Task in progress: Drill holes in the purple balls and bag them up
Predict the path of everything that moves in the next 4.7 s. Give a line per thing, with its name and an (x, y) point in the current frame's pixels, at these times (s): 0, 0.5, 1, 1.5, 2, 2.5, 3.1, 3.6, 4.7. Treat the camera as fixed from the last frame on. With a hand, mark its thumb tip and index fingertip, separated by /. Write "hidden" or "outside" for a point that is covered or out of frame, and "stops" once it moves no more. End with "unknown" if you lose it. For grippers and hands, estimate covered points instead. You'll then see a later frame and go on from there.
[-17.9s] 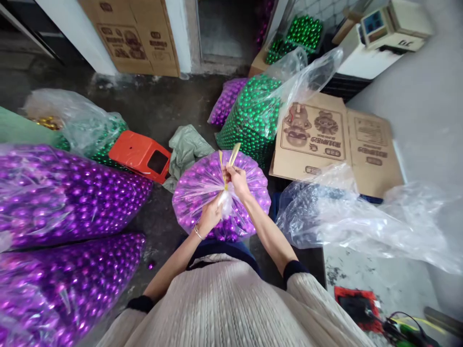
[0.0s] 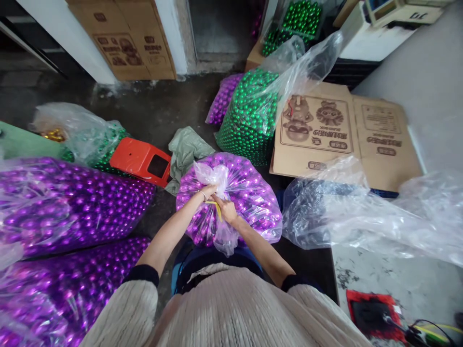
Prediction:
yellow tie strip: (216, 205) (228, 191) (237, 194) (239, 193) (232, 179) (214, 176) (216, 184) (217, 191) (217, 198)
left hand: (219, 183)/(219, 187) (216, 180)/(216, 187) (216, 181)/(216, 187) (228, 195)/(231, 193) (225, 187)/(227, 190) (222, 191)/(222, 194) (220, 191)/(222, 188) (215, 190)/(217, 186) (216, 197)/(217, 200)
right hand: (215, 206)/(212, 201) (228, 192)/(224, 192) (239, 191)/(237, 199) (240, 189)/(239, 196) unknown

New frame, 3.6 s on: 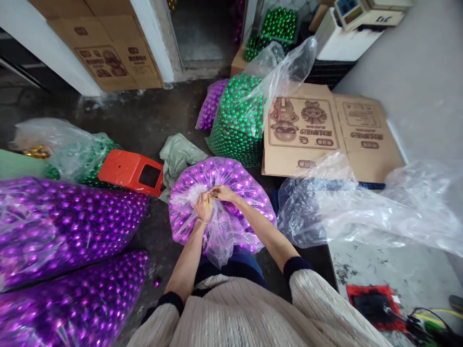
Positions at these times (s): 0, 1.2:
left hand: (208, 197)/(210, 193) (209, 205)/(211, 207)

